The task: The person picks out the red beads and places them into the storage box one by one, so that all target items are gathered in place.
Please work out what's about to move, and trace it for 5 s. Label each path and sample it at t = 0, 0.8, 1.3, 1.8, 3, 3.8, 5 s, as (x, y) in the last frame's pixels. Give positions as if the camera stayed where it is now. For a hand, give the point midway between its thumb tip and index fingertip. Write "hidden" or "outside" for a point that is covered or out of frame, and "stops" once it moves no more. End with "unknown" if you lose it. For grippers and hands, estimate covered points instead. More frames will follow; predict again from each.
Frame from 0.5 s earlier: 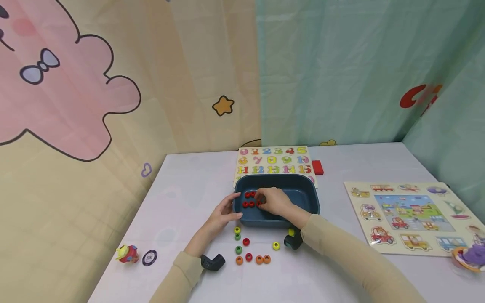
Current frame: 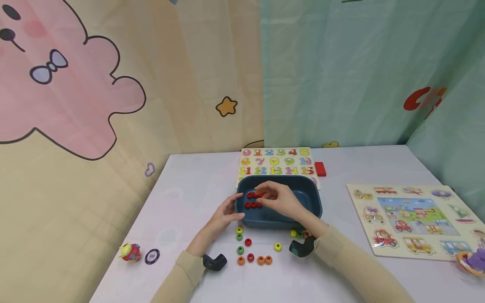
red bead: (248, 242) (248, 243) (249, 242) (253, 211) (265, 204) stops
red bead: (251, 258) (251, 258) (251, 258) (251, 258) (251, 258) (251, 258) (255, 238)
right hand: (255, 198) (246, 243) (245, 244) (250, 217) (262, 203) (251, 238) (251, 239)

